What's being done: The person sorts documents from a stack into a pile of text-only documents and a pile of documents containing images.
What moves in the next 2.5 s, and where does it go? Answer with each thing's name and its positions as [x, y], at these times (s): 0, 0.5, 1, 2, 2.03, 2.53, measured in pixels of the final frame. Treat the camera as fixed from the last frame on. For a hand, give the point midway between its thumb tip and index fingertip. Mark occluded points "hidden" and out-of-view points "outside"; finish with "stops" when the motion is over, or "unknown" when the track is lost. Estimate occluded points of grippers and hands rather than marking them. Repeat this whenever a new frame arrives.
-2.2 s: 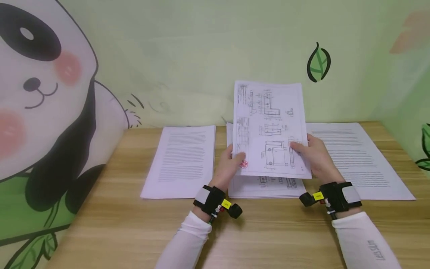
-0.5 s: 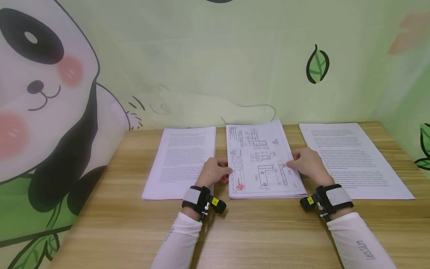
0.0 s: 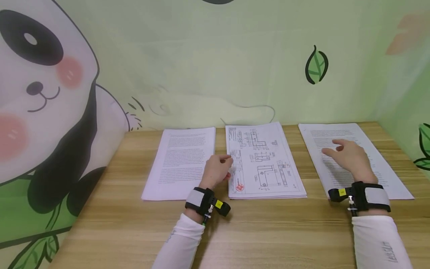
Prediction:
text-only printed sheet: [347, 158] [347, 158] [347, 158] [329, 157] [329, 156] [314, 131]
left hand: [228, 155] [273, 164] [310, 169] [302, 167] [301, 167] [278, 151]
right hand: [316, 145] [354, 155] [353, 156] [349, 154] [348, 153] unknown

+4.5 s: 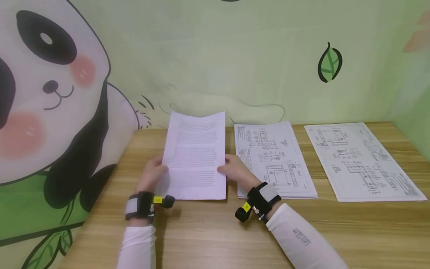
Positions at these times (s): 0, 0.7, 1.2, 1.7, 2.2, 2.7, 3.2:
left hand: [170, 159] [164, 161] [164, 160] [161, 156] [165, 150] [187, 146] [231, 152]
right hand: [214, 162] [215, 162] [217, 167] [247, 150] [289, 140] [317, 141] [345, 140]

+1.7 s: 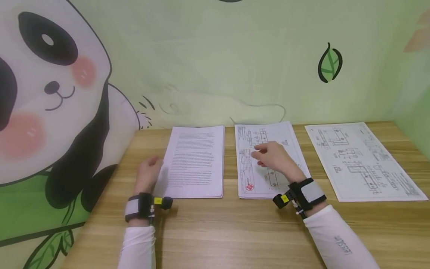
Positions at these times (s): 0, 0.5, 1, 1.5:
left hand: [162, 157] [165, 150] [188, 147] [232, 152]
right hand: [247, 150] [290, 140] [318, 141] [346, 140]

